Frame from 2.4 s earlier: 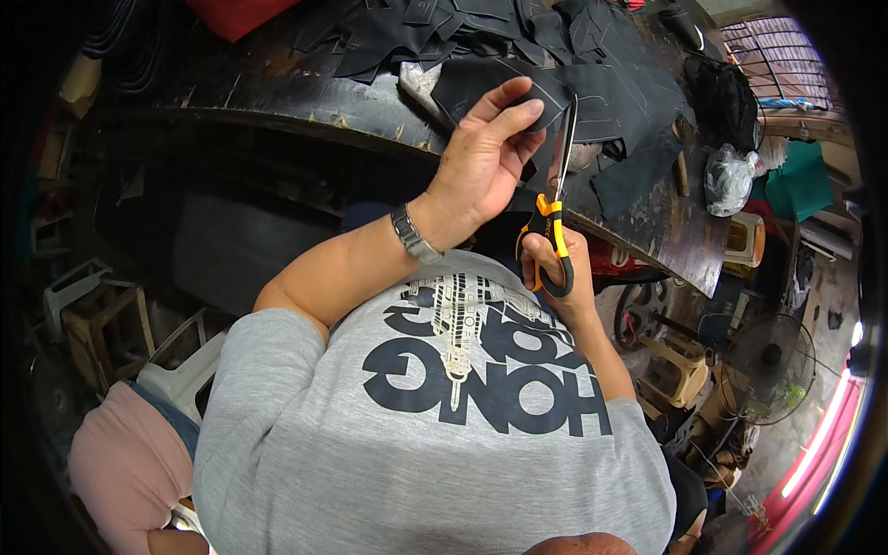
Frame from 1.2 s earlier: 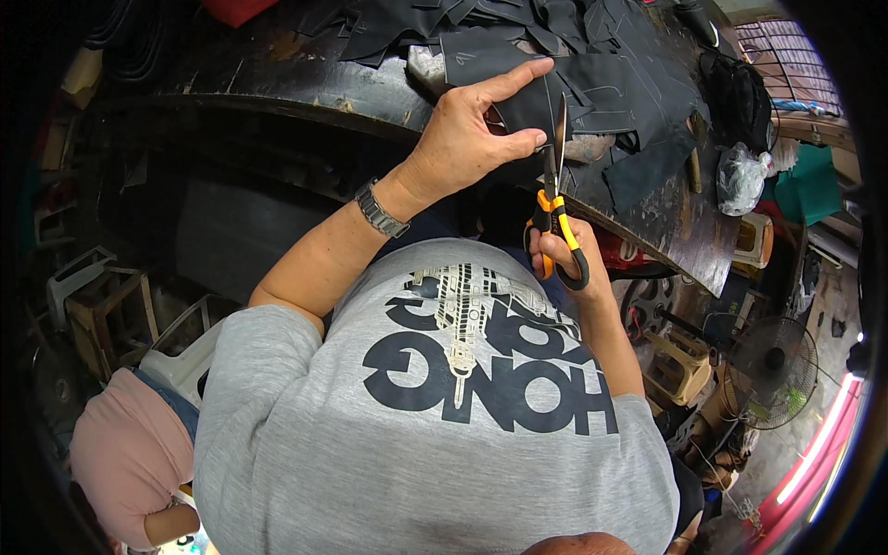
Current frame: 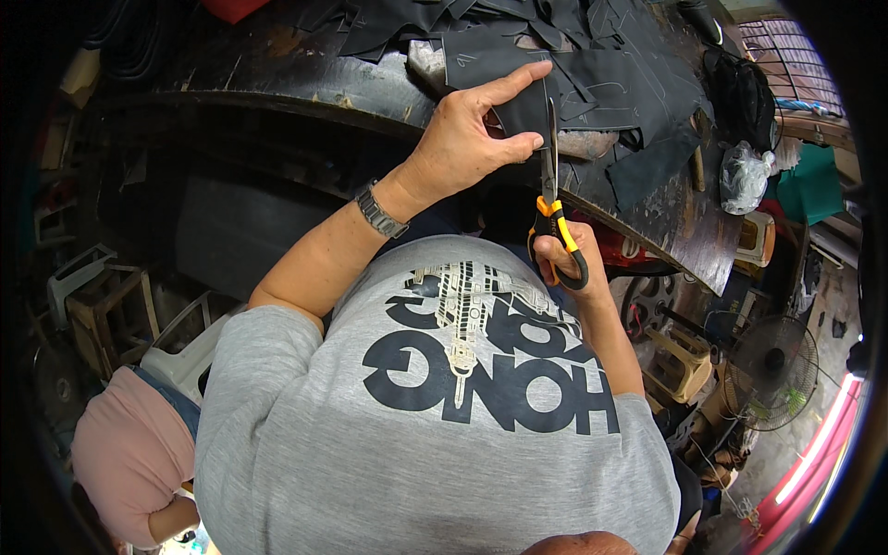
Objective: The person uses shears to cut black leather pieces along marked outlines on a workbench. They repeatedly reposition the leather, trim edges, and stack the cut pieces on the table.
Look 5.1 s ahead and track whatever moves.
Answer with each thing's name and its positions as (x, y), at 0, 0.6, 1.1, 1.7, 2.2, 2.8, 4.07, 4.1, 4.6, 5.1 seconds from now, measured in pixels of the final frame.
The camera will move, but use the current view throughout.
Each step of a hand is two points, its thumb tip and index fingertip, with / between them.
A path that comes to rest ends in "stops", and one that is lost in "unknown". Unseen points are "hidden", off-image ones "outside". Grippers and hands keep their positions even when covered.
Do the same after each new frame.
shears with orange and black handles: (552, 203) (548, 189) (543, 194) (526, 207) (528, 201) (534, 207) (528, 206) (530, 206) (528, 187) (525, 192)
small curved black leather piece: (505, 83) (504, 82) (499, 83) (474, 111) (473, 123) (472, 145) (478, 140) stops
left hand: (536, 144)/(544, 75) (536, 138)/(535, 60) (533, 139)/(528, 65) (485, 102)/(506, 68) (475, 111)/(500, 49) (481, 135)/(518, 75) (485, 126)/(494, 84) (486, 126)/(494, 86) (490, 136)/(497, 79) (487, 133)/(496, 79)
right hand: (529, 240)/(538, 250) (531, 221)/(530, 236) (516, 228)/(524, 242) (510, 249)/(522, 257) (515, 250)/(521, 250) (522, 250)/(523, 250) (508, 246)/(519, 259) (511, 243)/(519, 260) (510, 220)/(514, 241) (498, 226)/(512, 243)

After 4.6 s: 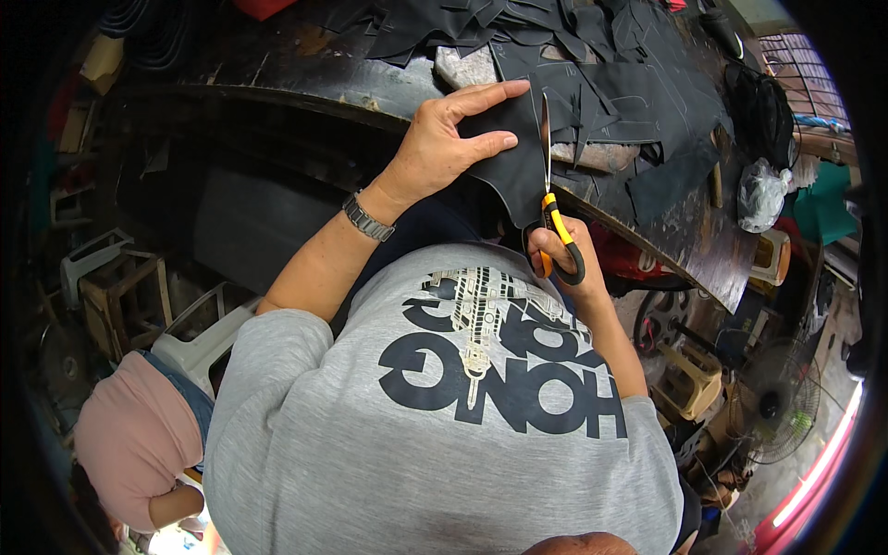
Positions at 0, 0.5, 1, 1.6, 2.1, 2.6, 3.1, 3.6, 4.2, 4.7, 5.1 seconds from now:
shears with orange and black handles: (549, 197) (546, 201) (553, 181) (551, 181) (640, 166) (706, 200) (696, 193) (698, 192) (695, 192) (694, 193) (695, 185)
small curved black leather piece: (509, 150) (505, 154) (511, 163) (508, 160) outside outside stops
large black leather sheet with marked outlines: (642, 99) (642, 99) (642, 99) (642, 99) (642, 99) (642, 99) (642, 99) (638, 102) (647, 119) (645, 132) (661, 138)
left hand: (514, 145)/(523, 89) (511, 142)/(522, 88) (518, 154)/(531, 100) (516, 151)/(527, 97) (527, 5)/outside (515, 0)/outside (569, 101)/(583, 69) (594, 104)/(620, 59) (590, 143)/(625, 126) (576, 174)/(609, 159) (624, 201)/(645, 175)
right hand: (530, 229)/(532, 250) (518, 234)/(531, 251) (535, 213)/(536, 228) (522, 210)/(538, 232) (609, 182)/(602, 192) (681, 185)/(672, 188) (670, 180)/(666, 183) (671, 180)/(667, 184) (667, 179)/(663, 184) (665, 180)/(663, 185) (676, 180)/(662, 184)

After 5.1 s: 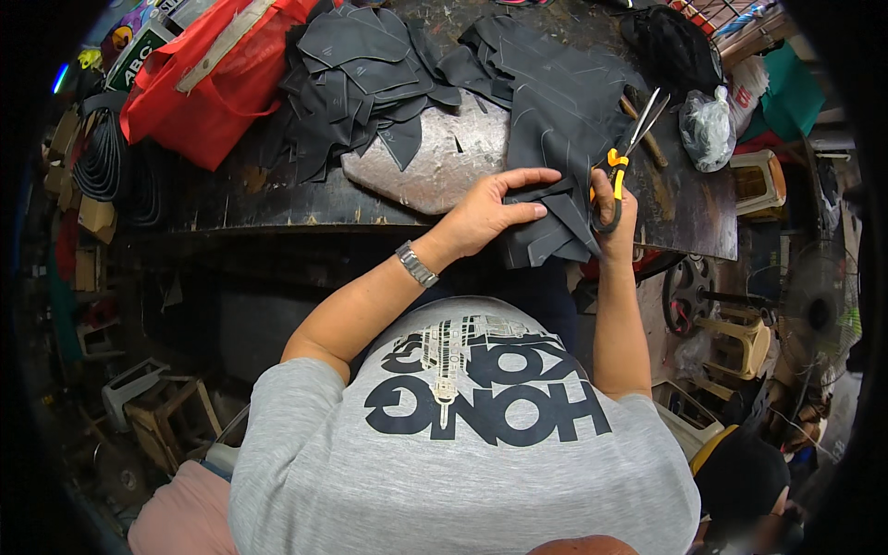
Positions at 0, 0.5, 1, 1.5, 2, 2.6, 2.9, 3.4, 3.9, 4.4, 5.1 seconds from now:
shears with orange and black handles: (617, 160) (674, 47) (751, 95) (673, 63) (574, 251) (587, 261) (583, 278) (572, 291) (560, 290) stops
large black leather sheet with marked outlines: (558, 136) (600, 117) (571, 158) (533, 170) (510, 123) (508, 123) (516, 144) (508, 150) (510, 151) (510, 158) (511, 160)
left hand: (546, 212)/(560, 178) (518, 147)/(542, 145) (445, 130)/(487, 115) (468, 185)/(472, 141) (507, 201)/(493, 133) (520, 201)/(520, 179) (522, 220)/(519, 202) (525, 243)/(522, 200) (538, 234)/(541, 200) (538, 239)/(537, 190) (539, 237)/(538, 189)
right hand: (595, 166)/(589, 176) (642, 82)/(636, 81) (719, 201)/(719, 147) (678, 99)/(687, 92) (567, 301)/(574, 291) (586, 287)/(573, 303) (580, 311)/(567, 312) (559, 323)/(563, 332) (544, 319)/(544, 325) (544, 317)/(542, 320) (534, 319)/(539, 327)

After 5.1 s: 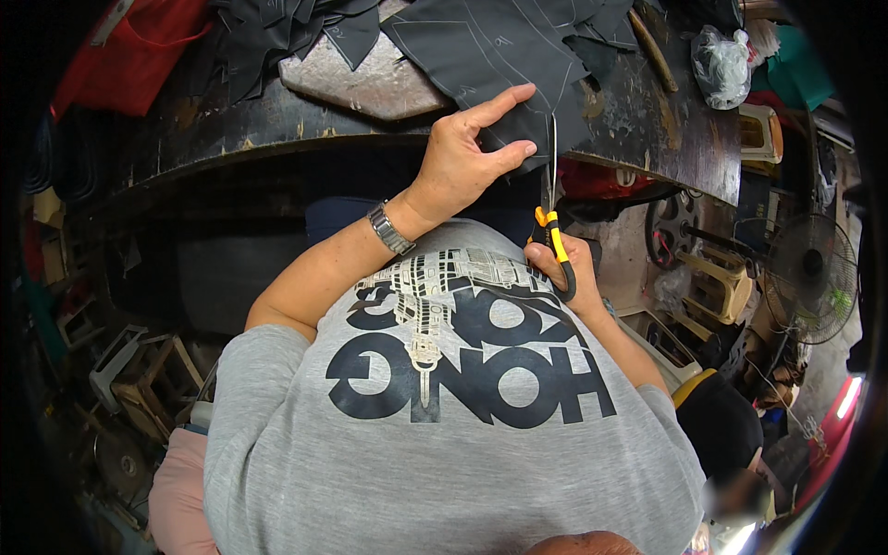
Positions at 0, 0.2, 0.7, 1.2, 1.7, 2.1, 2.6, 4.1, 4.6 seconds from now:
shears with orange and black handles: (548, 216) (548, 217) (548, 214) (545, 215) (547, 213) (546, 214) (544, 216) (513, 191) (512, 205)
left hand: (529, 150)/(529, 93) (530, 149)/(530, 91) (530, 151)/(532, 94) (527, 152)/(529, 93) (530, 156)/(531, 98) (527, 156)/(529, 98) (527, 155)/(529, 97) (445, 167)/(444, 72) (455, 167)/(448, 75)

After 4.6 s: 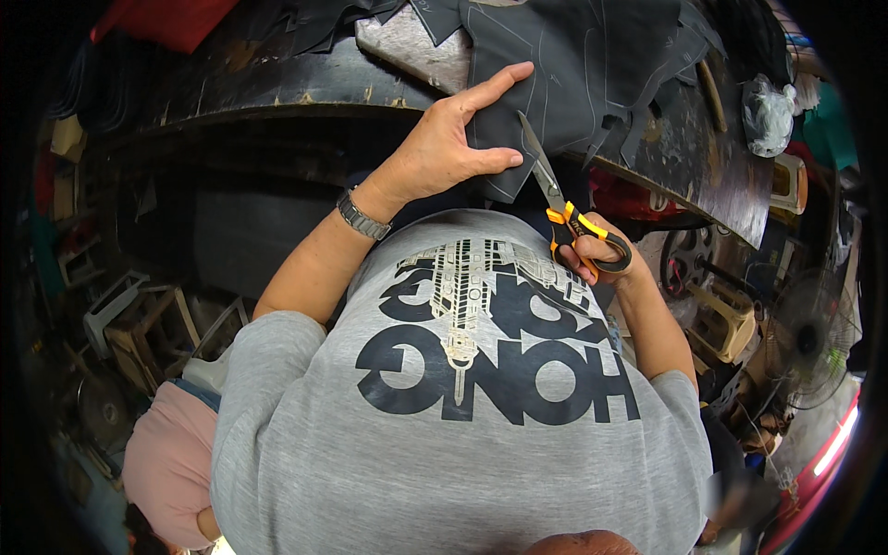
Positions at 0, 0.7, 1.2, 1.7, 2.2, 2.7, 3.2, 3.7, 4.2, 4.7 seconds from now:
shears with orange and black handles: (562, 211) (581, 240) (589, 238) (586, 241) (593, 227) (586, 209) (588, 211) (580, 183) (576, 182) (573, 181)
large black leather sheet with marked outlines: (572, 72) (583, 94) (584, 100) (582, 101) (586, 91) (585, 82) stops
left hand: (520, 163)/(529, 72) (547, 165)/(554, 100) (564, 179)/(563, 95) (565, 181)/(560, 97) (568, 183)/(559, 94) (554, 171)/(548, 90) (558, 181)/(550, 95) (559, 182)/(553, 96) (556, 183)/(551, 96) (551, 183)/(548, 97)
right hand: (578, 244)/(566, 261) (587, 275)/(564, 269) (586, 267)/(570, 276) (570, 271)/(564, 279) (577, 245)/(566, 265) (570, 235)/(559, 257) (573, 235)/(562, 255) (577, 202)/(560, 233) (561, 207)/(559, 241) (551, 207)/(558, 242)

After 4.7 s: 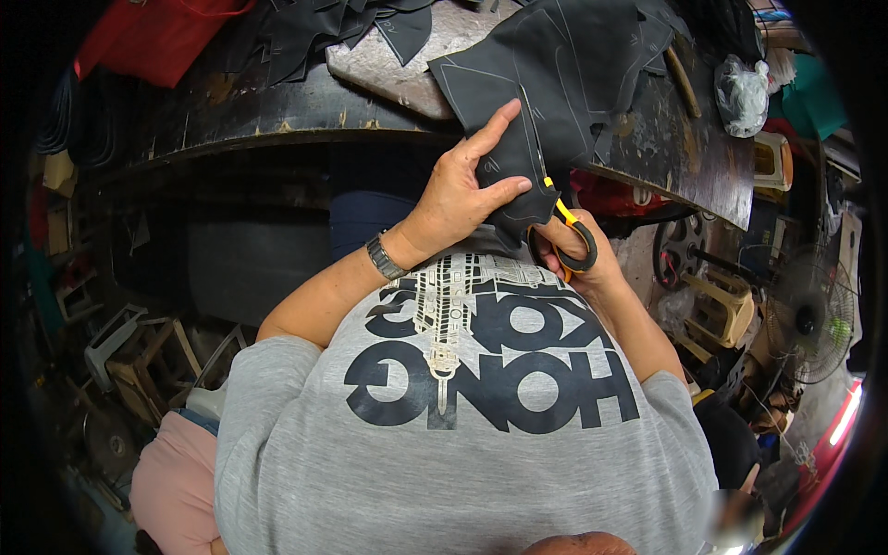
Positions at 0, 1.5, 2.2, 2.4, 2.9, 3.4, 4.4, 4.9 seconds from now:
shears with orange and black handles: (549, 185) (541, 145) (540, 144) (542, 147) (522, 129) (528, 133) (507, 116) (519, 77)
large black leather sheet with marked outlines: (549, 80) (539, 61) (537, 56) (535, 57) (536, 52) (532, 53) (532, 49) (552, 30)
small angular black leather piece: hidden (437, 119) (432, 114) (431, 116) (435, 119) (430, 121) (429, 123) (449, 148)
left hand: (527, 188)/(516, 104) (435, 131)/(446, 77) (435, 130)/(435, 63) (431, 127)/(431, 64) (435, 137)/(431, 70) (432, 137)/(426, 69) (433, 146)/(431, 78) (447, 172)/(471, 141)
right hand: (530, 212)/(540, 246) (553, 182)/(566, 197) (541, 186)/(570, 193) (541, 191)/(570, 196) (528, 171)/(548, 183) (525, 180)/(551, 183) (503, 161)/(530, 169) (497, 132)/(515, 141)

